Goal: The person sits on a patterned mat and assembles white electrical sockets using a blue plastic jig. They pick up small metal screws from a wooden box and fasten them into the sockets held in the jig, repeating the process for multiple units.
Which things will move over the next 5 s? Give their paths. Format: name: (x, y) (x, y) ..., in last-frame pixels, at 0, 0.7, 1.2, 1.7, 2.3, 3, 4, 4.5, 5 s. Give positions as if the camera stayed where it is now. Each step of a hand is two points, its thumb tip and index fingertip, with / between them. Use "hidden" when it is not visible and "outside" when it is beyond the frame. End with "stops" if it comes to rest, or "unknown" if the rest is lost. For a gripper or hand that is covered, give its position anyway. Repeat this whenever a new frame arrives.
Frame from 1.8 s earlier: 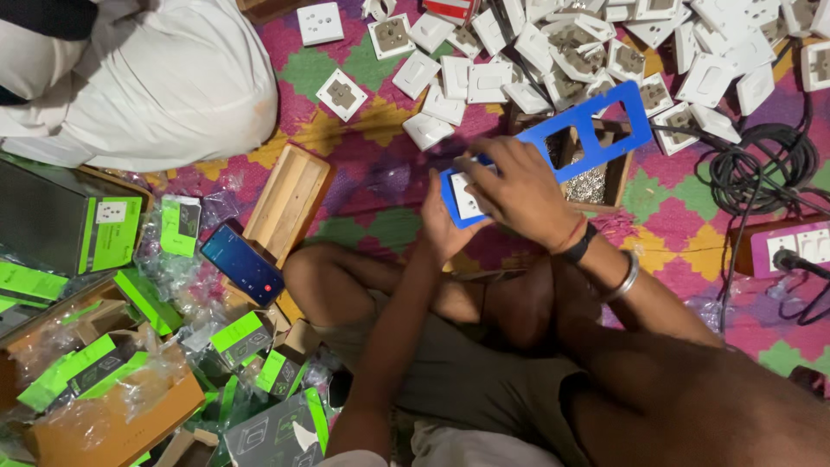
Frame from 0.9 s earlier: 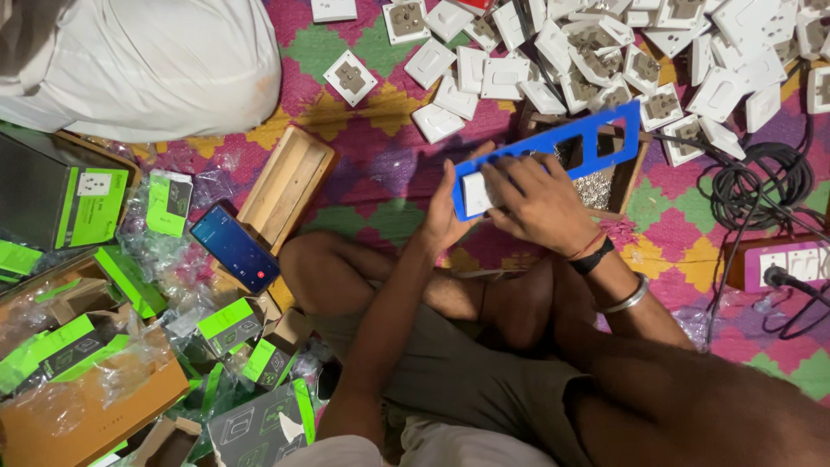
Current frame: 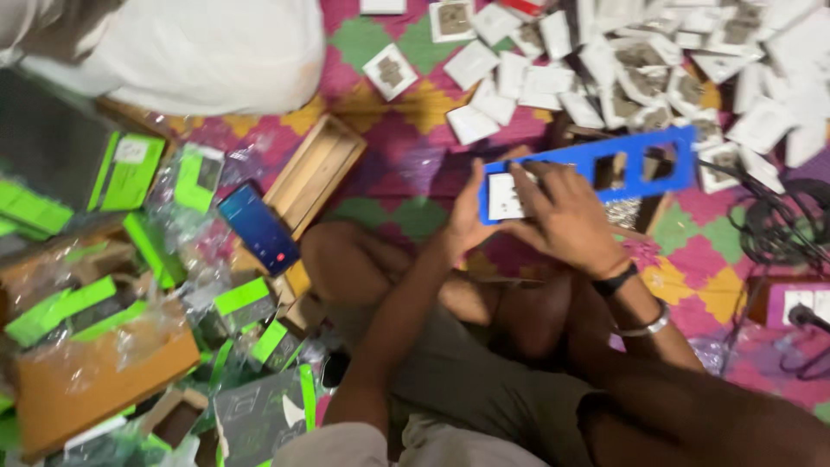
blue plastic plate with square cutouts: (586, 174) (596, 180) (542, 115) (550, 131) (533, 105) (567, 133) stops
white electrical socket: (507, 196) (520, 200) (463, 168) (483, 168) (466, 157) (494, 172) (499, 168) (502, 175) (506, 176)
small metal screw: hidden hidden hidden hidden hidden (567, 194) (521, 191) stops
left hand: (476, 160)/(522, 152) (488, 165)/(535, 156) (456, 161)/(478, 136) (472, 168)/(484, 135) (451, 152)/(473, 128) (471, 156)/(496, 133) (474, 156)/(501, 141) (480, 159)/(513, 149) (487, 165)/(522, 155)
right hand: (508, 226)/(517, 167) (534, 201)/(527, 175) (605, 185)/(614, 174) (567, 194)/(570, 187) (597, 185)/(605, 178) (553, 195)/(560, 209) (532, 190)/(526, 184) (534, 190)/(529, 184) (532, 189)/(550, 190)

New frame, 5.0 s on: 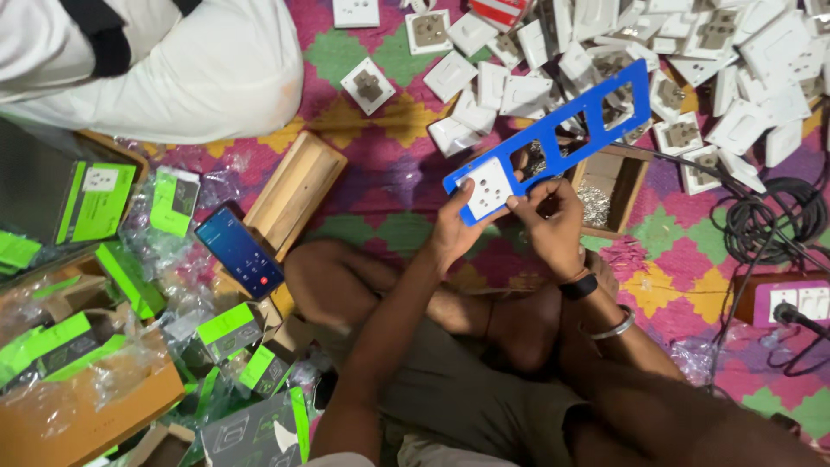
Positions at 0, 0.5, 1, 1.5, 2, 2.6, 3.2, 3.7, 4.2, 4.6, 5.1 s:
blue plastic plate with square cutouts: (550, 143) (524, 125) (535, 134) (538, 142) (519, 134) (477, 131) (494, 131) (494, 131) (494, 131) (473, 129) (468, 127)
white electrical socket: (486, 188) (463, 178) (474, 184) (480, 188) (460, 182) (428, 179) (442, 184) (442, 184) (442, 184) (423, 183) (423, 179)
small metal screw: hidden hidden (505, 205) (514, 208) (553, 200) (543, 204) (551, 206) (562, 207) (599, 194) (589, 203) (519, 213)
left hand: (466, 179)/(502, 166) (437, 169)/(466, 150) (449, 172)/(471, 149) (458, 174)/(486, 157) (430, 169)/(462, 151) (414, 173)/(417, 177) (501, 202)/(497, 186) (561, 203)/(556, 209) (529, 189)/(526, 187) (404, 181)/(390, 171) (394, 172)/(408, 168)
right hand: (514, 200)/(532, 200) (525, 204)/(534, 195) (514, 211)/(510, 204) (527, 211)/(521, 204) (562, 204)/(556, 195) (553, 207)/(546, 202) (561, 211)/(555, 204) (564, 211)/(559, 207) (605, 197)/(605, 193) (594, 205)/(592, 202) (528, 216)/(524, 210)

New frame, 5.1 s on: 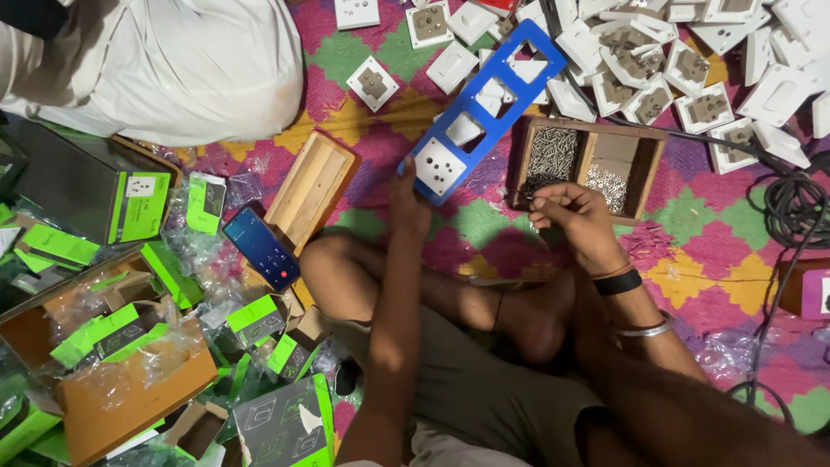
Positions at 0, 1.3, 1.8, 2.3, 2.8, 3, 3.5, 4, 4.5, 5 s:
blue plastic plate with square cutouts: (482, 112) (542, 104) (548, 106) (597, 125) (609, 120) (609, 120) (610, 124) (618, 128) (616, 129) (525, 116)
white electrical socket: (437, 167) (489, 179) (492, 182) (519, 193) (521, 187) (524, 189) (529, 186) (522, 194) (535, 199) (491, 181)
small metal screw: (532, 198) (488, 212) (495, 206) hidden hidden hidden hidden hidden hidden hidden
left hand: (407, 162)/(421, 156) (446, 169)/(479, 160) (446, 173)/(484, 160) (495, 190)/(475, 149) (517, 214)/(496, 159) (523, 215)/(497, 161) (517, 219)/(496, 161) (519, 219)/(498, 161) (554, 236)/(565, 190) (465, 182)/(481, 154)
right hand: (541, 201)/(537, 195) (496, 212)/(493, 207) (497, 209)/(512, 196) (575, 169)/(573, 166) (577, 168)/(580, 161) (579, 162)/(583, 172) (587, 164)/(587, 168) (577, 178)/(580, 179) (589, 167)/(586, 175) (585, 142)/(583, 152)

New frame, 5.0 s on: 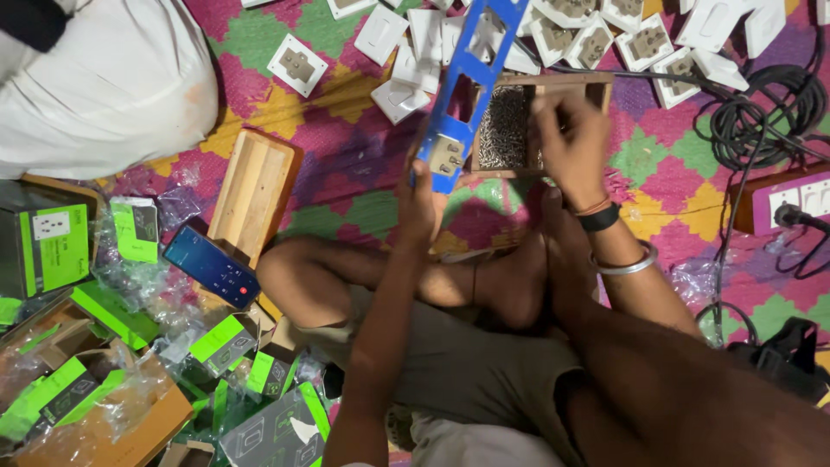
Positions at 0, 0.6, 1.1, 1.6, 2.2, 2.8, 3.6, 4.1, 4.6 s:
blue plastic plate with square cutouts: (469, 80) (479, 76) (500, 78) (520, 72) (531, 76) (531, 79) (549, 83) (560, 79) (557, 83)
white electrical socket: (446, 156) (451, 156) (461, 165) (472, 169) (479, 174) (470, 168) (486, 174) stops
left hand: (418, 163)/(431, 128) (422, 166)/(432, 129) (432, 170)/(447, 134) (446, 172)/(459, 138) (455, 173)/(467, 142) (461, 174)/(472, 143) (473, 182)/(483, 149) (479, 186)/(490, 150) (468, 181)/(482, 147)
right hand: (536, 100)/(535, 112) (562, 152)/(565, 134) (550, 155)/(549, 145) (489, 147)/(483, 146) (487, 152)/(485, 148) (488, 155)/(492, 149) (510, 139)/(516, 157) (513, 153)/(513, 159) (549, 126)/(540, 145)

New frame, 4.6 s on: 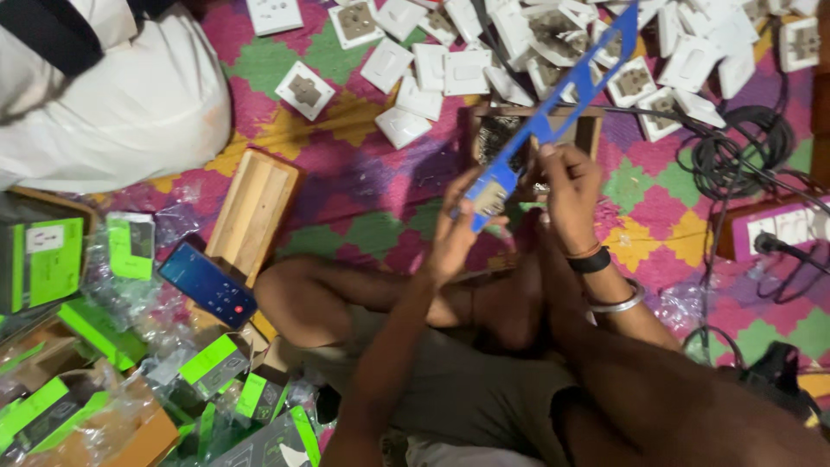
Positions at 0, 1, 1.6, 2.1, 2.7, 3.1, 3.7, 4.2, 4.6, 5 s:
blue plastic plate with square cutouts: (552, 113) (522, 109) (498, 127) (510, 118) (514, 108) (507, 114) (523, 101) stops
white electrical socket: (489, 198) (470, 191) (468, 180) (471, 177) (468, 175) (466, 170) (474, 177) stops
left hand: (469, 203)/(481, 171) (455, 200)/(453, 180) (465, 194)/(448, 180) (466, 194)/(449, 176) (464, 194)/(447, 175) (467, 193)/(450, 175) (474, 200)/(455, 183) stops
right hand: (545, 152)/(536, 170) (545, 162)/(546, 159) (477, 184)/(479, 175) (473, 184)/(473, 179) (466, 193)/(469, 185) (467, 191)/(469, 185) (476, 191)/(475, 183) (481, 190)/(481, 182) (471, 197)/(476, 184) (473, 196)/(479, 184)

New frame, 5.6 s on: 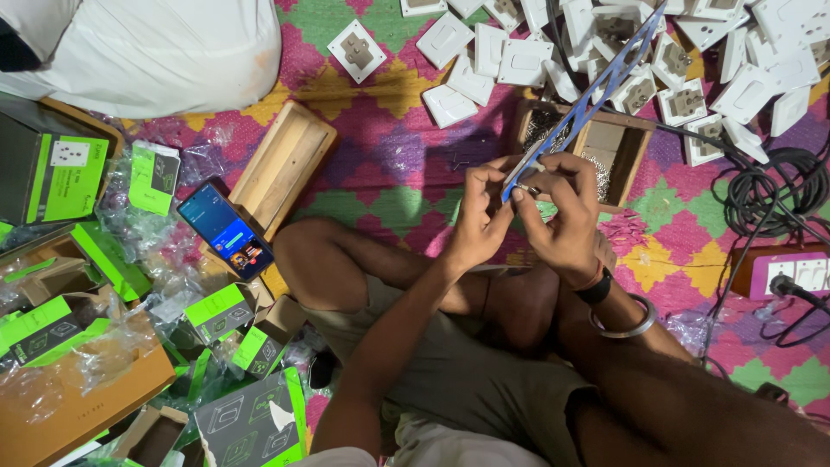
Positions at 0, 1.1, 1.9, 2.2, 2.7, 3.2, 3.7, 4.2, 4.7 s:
blue plastic plate with square cutouts: (585, 105) (586, 109) (591, 108) (589, 109) (591, 107) (595, 115) (595, 125) (599, 124) (595, 115)
white electrical socket: (524, 174) (527, 175) (528, 176) (527, 176) (527, 177) (532, 184) stops
left hand: (516, 198)/(503, 176) (519, 203)/(506, 179) (519, 204)/(507, 179) (517, 206)/(507, 181) (518, 204)/(506, 181) (524, 207)/(511, 186) (527, 209)/(515, 186) stops
right hand: (519, 193)/(528, 180) (522, 189)/(532, 180) (521, 194)/(531, 186) (523, 193)/(533, 184) (521, 197)/(532, 187) (536, 186)/(549, 180) (540, 185)/(550, 183) (543, 186)/(557, 184) (544, 192)/(557, 195)

